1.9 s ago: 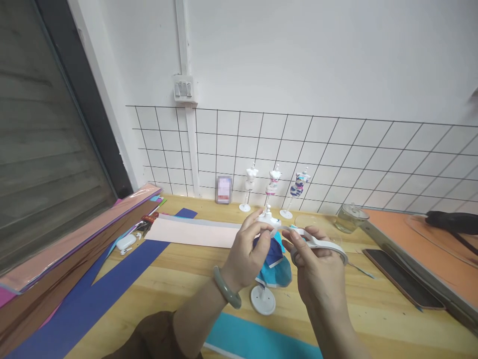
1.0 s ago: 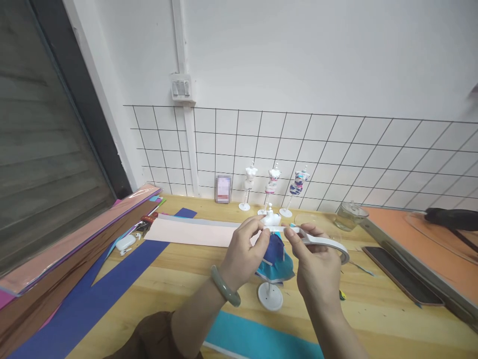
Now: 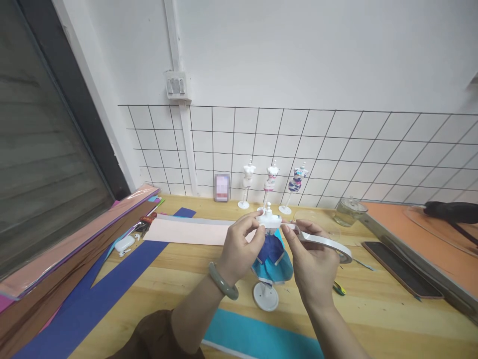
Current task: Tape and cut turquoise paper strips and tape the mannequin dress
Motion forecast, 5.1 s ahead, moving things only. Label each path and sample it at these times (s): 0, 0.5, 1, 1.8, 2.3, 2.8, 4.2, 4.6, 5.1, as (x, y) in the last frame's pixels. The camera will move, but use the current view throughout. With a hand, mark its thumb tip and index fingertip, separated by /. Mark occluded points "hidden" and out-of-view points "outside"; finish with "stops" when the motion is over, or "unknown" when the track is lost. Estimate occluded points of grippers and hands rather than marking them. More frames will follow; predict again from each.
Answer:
small white mannequin in blue and turquoise paper dress: (271, 251) (271, 253) (271, 253) (271, 253) (272, 255) (269, 256) (263, 254) (259, 254) (258, 252)
white double-sided tape roll: (327, 246) (327, 250) (326, 251) (326, 250) (325, 249) (324, 250) (330, 273) (334, 273) (334, 282)
left hand: (265, 228)/(265, 238) (262, 228)/(264, 237) (262, 227)/(266, 235) (261, 229)/(265, 235) (266, 232)/(259, 237) (269, 229)/(266, 218) (270, 230)/(261, 220) (267, 228)/(257, 219) (262, 225)/(253, 215)
right hand: (288, 228)/(297, 222) (287, 228)/(294, 220) (289, 227)/(291, 224) (286, 226)/(291, 224) (283, 227)/(293, 222) (282, 229)/(289, 226) (288, 237)/(288, 219) (292, 237)/(288, 227) (283, 241)/(279, 243)

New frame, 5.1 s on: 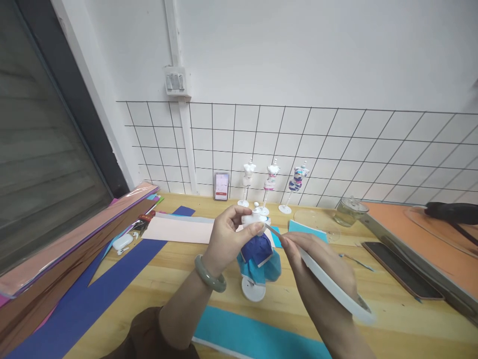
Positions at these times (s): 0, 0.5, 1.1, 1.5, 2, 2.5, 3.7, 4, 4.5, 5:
small white mannequin in blue and turquoise paper dress: (258, 252) (253, 263) (255, 264) (268, 262) (252, 251) (248, 263) (247, 257) (247, 254) (251, 273) (252, 284)
white double-sided tape roll: (336, 285) (338, 271) (329, 267) (330, 272) (321, 292) (327, 271) (327, 300) (324, 299) (325, 269) (328, 270)
left hand: (262, 225)/(253, 214) (261, 227)/(254, 216) (261, 227)/(259, 217) (272, 233)/(264, 222) (260, 227)/(254, 212) (258, 230)/(256, 216) (255, 229)/(255, 214) (254, 228)/(253, 214) (257, 234)/(258, 220) (257, 241)/(264, 232)
right hand: (284, 242)/(279, 243) (286, 235)/(287, 244) (277, 234)/(283, 244) (278, 234)/(286, 243) (274, 248)/(270, 252) (278, 236)/(275, 244) (275, 254)/(273, 261) (274, 252)/(272, 258) (276, 240)/(276, 255) (275, 244)/(276, 260)

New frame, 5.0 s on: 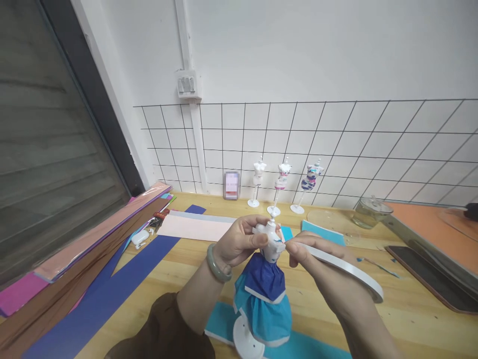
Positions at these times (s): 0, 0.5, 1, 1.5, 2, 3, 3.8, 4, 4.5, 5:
small white mannequin in blue and turquoise paper dress: (264, 281) (260, 275) (264, 285) (259, 285) (275, 271) (267, 234) (275, 254) (275, 255) (276, 257) (282, 258)
white double-sided tape roll: (346, 270) (360, 308) (341, 270) (340, 277) (366, 291) (348, 301) (359, 280) (360, 279) (361, 272) (356, 278)
left hand: (270, 238)/(276, 231) (262, 234)/(266, 220) (267, 244)/(275, 233) (268, 267)/(276, 203) (279, 246)/(278, 209) (276, 234)/(280, 217) (288, 242)/(287, 225) (290, 243)/(287, 224) (289, 242)/(285, 222) (291, 243)/(288, 219)
right hand: (288, 243)/(289, 259) (296, 255)/(293, 261) (286, 248)/(292, 269) (284, 263)/(276, 226) (292, 250)/(290, 230) (294, 249)/(296, 258) (308, 235)/(306, 242) (307, 234)/(304, 242) (307, 232)/(306, 235) (307, 234)/(299, 234)

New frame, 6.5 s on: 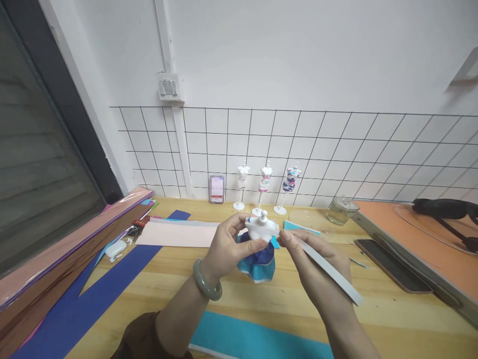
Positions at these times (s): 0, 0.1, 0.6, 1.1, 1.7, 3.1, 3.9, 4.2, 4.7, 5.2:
small white mannequin in blue and turquoise paper dress: (258, 253) (259, 255) (260, 259) (261, 258) (260, 272) (255, 259) (260, 256) (262, 258) (255, 238) (254, 235)
white double-sided tape roll: (331, 272) (331, 270) (334, 277) (329, 275) (327, 270) (309, 295) (312, 295) (317, 296) (320, 297) (323, 295)
left hand: (268, 242)/(260, 224) (267, 244)/(261, 225) (265, 245)/(261, 227) (264, 246)/(261, 225) (258, 245)/(266, 221) (266, 241)/(262, 215) (266, 240)/(261, 215) (269, 243)/(263, 217) (262, 239)/(259, 216) (262, 237)/(258, 216)
right hand: (284, 231)/(280, 243) (285, 230)/(279, 243) (282, 236)/(278, 243) (281, 237)/(278, 236) (279, 238)/(274, 242) (272, 251)/(269, 241) (277, 252)/(268, 239) (277, 248)/(271, 235) (275, 245)/(277, 235) (285, 244)/(284, 233)

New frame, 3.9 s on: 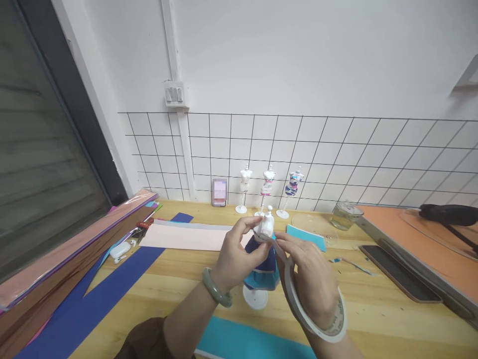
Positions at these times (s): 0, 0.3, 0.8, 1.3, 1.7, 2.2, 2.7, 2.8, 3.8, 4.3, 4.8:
small white mannequin in blue and turquoise paper dress: (262, 259) (264, 261) (257, 242) (256, 239) (269, 267) (277, 289) (278, 300) (276, 298) (252, 266) (253, 260) (256, 263)
white double-sided tape roll: (314, 299) (319, 301) (322, 301) (325, 299) (334, 293) (327, 288) (330, 286) (332, 286) (315, 257) stops
left hand: (268, 243)/(264, 219) (272, 247)/(265, 221) (264, 242)/(261, 219) (265, 241)/(261, 219) (278, 257)/(271, 228) (281, 296)/(284, 241) (276, 309)/(285, 252) (276, 300)/(282, 247) (265, 237)/(267, 222) (261, 229)/(264, 223) (265, 233)/(264, 218)
right hand: (279, 256)/(270, 242) (279, 252)/(273, 238) (278, 249)/(280, 239) (288, 248)/(286, 237) (307, 245)/(292, 231) (291, 248)/(283, 238) (289, 250)/(281, 240) (292, 248)/(284, 240) (273, 244)/(275, 246) unknown

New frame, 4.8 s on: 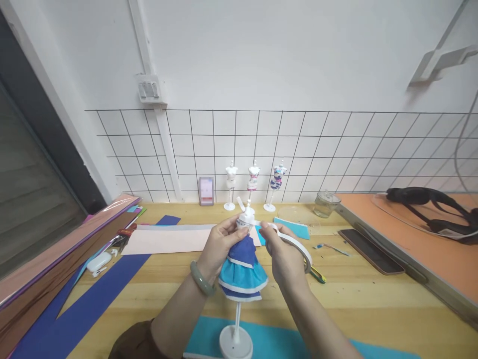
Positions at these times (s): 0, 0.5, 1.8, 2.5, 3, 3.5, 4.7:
small white mannequin in blue and turquoise paper dress: (242, 259) (243, 256) (253, 266) (256, 272) (254, 269) (251, 269) (273, 254)
white double-sided tape roll: (295, 249) (304, 264) (319, 260) (317, 260) (314, 257) (309, 252) (323, 251)
left hand: (249, 229)/(248, 214) (250, 229)/(247, 211) (254, 238)/(254, 221) (258, 245)/(254, 220) (258, 249)/(255, 221) (258, 269)/(260, 225) (242, 234)/(251, 237)
right hand: (267, 225)/(265, 231) (267, 232)/(275, 243) (275, 225)/(280, 231) (274, 226)/(280, 234) (273, 225)/(277, 234) (275, 223)/(283, 234) (282, 219)/(293, 226)

